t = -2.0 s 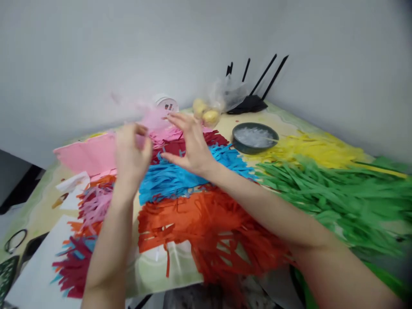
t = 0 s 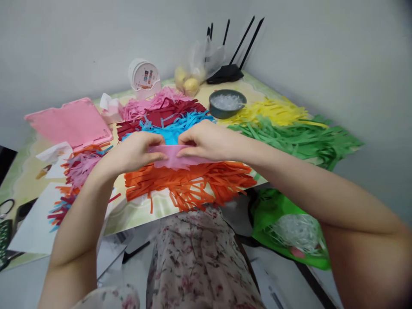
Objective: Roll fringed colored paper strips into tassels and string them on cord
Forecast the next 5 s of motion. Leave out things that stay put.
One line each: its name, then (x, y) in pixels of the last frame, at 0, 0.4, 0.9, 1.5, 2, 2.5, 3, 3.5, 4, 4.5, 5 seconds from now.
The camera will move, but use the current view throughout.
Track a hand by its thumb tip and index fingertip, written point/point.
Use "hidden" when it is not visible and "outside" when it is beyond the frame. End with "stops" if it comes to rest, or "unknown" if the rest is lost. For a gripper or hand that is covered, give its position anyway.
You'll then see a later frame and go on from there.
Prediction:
pink fringed paper strip: (174, 157) (178, 155) (184, 155) (187, 159) (185, 156) (181, 153) (185, 156) (182, 152) stops
left hand: (167, 156)/(161, 157) (173, 157)/(171, 147) (175, 155)/(161, 159) (178, 151)/(175, 146) (176, 145)/(162, 155) (176, 151)/(160, 152) (178, 153)/(164, 160) (167, 151)/(165, 152) (161, 158)/(160, 160) (164, 153)/(157, 163) (171, 153)/(162, 156)
right hand: (179, 155)/(193, 154) (182, 151)/(200, 152) (187, 152)/(205, 151) (173, 148)/(185, 152) (175, 147)/(179, 148) (181, 155)/(189, 151) (195, 157)/(208, 152) (196, 148)/(196, 147) (198, 148)/(197, 151) (198, 150)/(200, 156) (193, 147)/(193, 149)

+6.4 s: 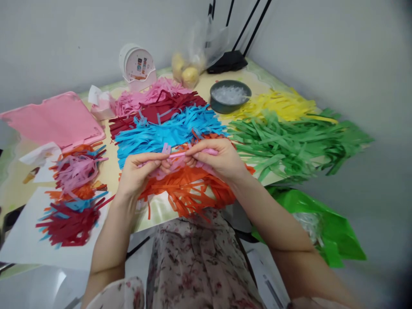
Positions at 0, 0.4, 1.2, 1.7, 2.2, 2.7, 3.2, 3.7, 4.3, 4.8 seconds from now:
pink fringed paper strip: (176, 157) (173, 155) (172, 161) (169, 161) (171, 159) (163, 165) (166, 150) (151, 148) (158, 158) (158, 166)
small clear plastic clip: hidden hidden hidden hidden hidden hidden hidden hidden (165, 140) (157, 154)
left hand: (167, 161)/(167, 156) (162, 158)/(166, 153) (170, 162)/(172, 165) (160, 163)/(164, 167) (165, 167)/(171, 168) (159, 166)/(163, 163) (151, 147)/(153, 145) (127, 140)/(128, 142) (149, 148)/(151, 150) (155, 156)/(156, 157)
right hand: (188, 157)/(185, 155) (187, 155)/(179, 151) (177, 160)/(176, 162) (181, 162)/(172, 163) (187, 181)/(170, 173) (166, 177)/(162, 176) (157, 147)/(152, 146) (215, 98)/(218, 96) (163, 139)/(164, 137) (156, 151)/(159, 153)

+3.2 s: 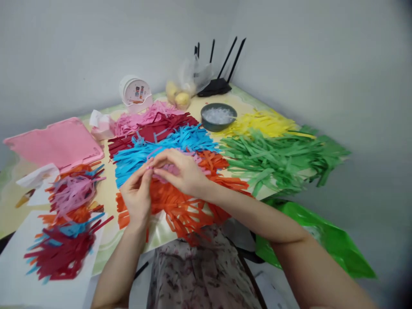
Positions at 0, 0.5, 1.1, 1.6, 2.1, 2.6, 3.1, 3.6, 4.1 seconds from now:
pink fringed paper strip: (164, 172) (150, 169) (157, 178) (157, 187) (161, 189) (160, 185) (160, 187) (160, 191) (157, 192)
small clear plastic clip: hidden hidden (163, 162) (156, 176) (160, 174) (163, 171) (162, 176) stops
left hand: (150, 169)/(152, 167) (128, 163)/(128, 164) (148, 169)/(150, 171) (154, 177)/(155, 178) (161, 175)/(159, 173) (159, 174)/(157, 175) (158, 174)/(159, 175) (163, 178)/(159, 174) (158, 177)/(158, 177)
right hand: (155, 170)/(151, 169) (207, 119)/(210, 117) (161, 161)/(162, 158) (154, 174)/(158, 174) (158, 173)/(161, 173) (160, 168)/(163, 170) (157, 173)/(161, 173) (153, 178)/(162, 178) (159, 174)/(169, 176)

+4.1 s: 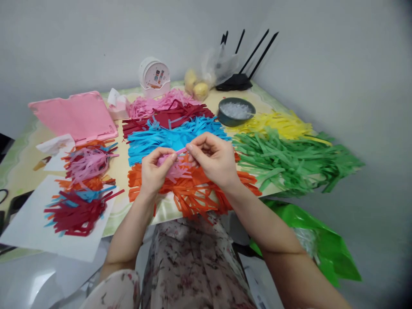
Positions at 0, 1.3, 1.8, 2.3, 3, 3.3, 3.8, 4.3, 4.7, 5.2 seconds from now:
pink fringed paper strip: (176, 165) hidden hidden hidden hidden hidden hidden hidden (68, 220) (68, 220)
yellow fringed paper strip: hidden hidden hidden (279, 114) (277, 113) (290, 108) (311, 101) (283, 21) (212, 134) (192, 146)
right hand: (186, 144)/(192, 151) (264, 143)/(259, 143) (284, 126)/(285, 123) (297, 125)/(292, 127) (294, 123)/(291, 124) (297, 119)/(293, 121) (289, 127)/(283, 124) (305, 114)/(305, 116) (223, 133)/(209, 119) (227, 140)/(208, 135)

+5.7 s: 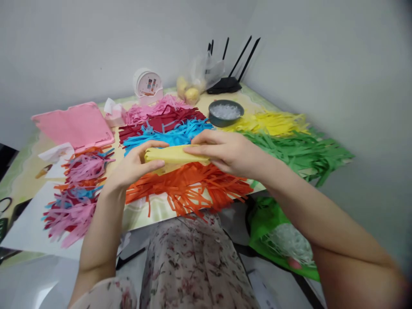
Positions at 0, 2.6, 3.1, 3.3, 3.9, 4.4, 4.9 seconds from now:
yellow fringed paper strip: (175, 155) (174, 157) (179, 153) (189, 152) (186, 156) (186, 146) (188, 150)
left hand: (166, 162)/(167, 148) (22, 215)/(5, 224) (179, 156)/(165, 155) (181, 155)/(164, 155) (187, 151)/(175, 146) (180, 147)/(162, 151) (183, 151)/(168, 154)
right hand: (207, 153)/(183, 154) (183, 159)/(189, 163) (181, 147)/(190, 150) (192, 147)/(202, 149) (177, 144)/(186, 146) (194, 146)/(201, 144) (198, 146)/(204, 147)

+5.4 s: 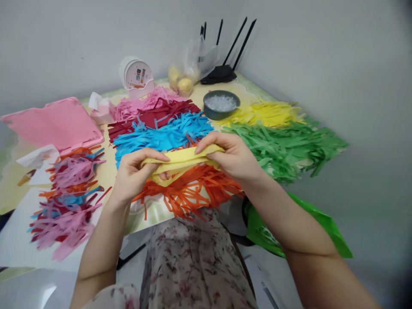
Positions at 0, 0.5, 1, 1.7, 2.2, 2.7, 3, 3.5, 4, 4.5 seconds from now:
yellow fringed paper strip: (181, 157) (182, 157) (183, 160) (177, 160) (176, 161) (176, 163) (176, 173) (172, 176) (164, 162) (153, 155)
left hand: (162, 160)/(165, 162) (160, 165)/(165, 172) (172, 164)/(165, 165) (165, 164)/(163, 171) (167, 162)/(164, 162) (162, 170)/(169, 174) (167, 177)/(175, 173) (164, 175)/(169, 171) (151, 159)/(157, 156) (132, 148)/(134, 148)
right hand: (200, 155)/(195, 155) (208, 158)/(203, 164) (192, 158)/(194, 157) (193, 158)/(190, 163) (187, 157)/(185, 157) (191, 161)/(185, 164) (192, 174)/(181, 183) (172, 178)/(173, 182) (152, 158)/(150, 158) (183, 101)/(177, 104)

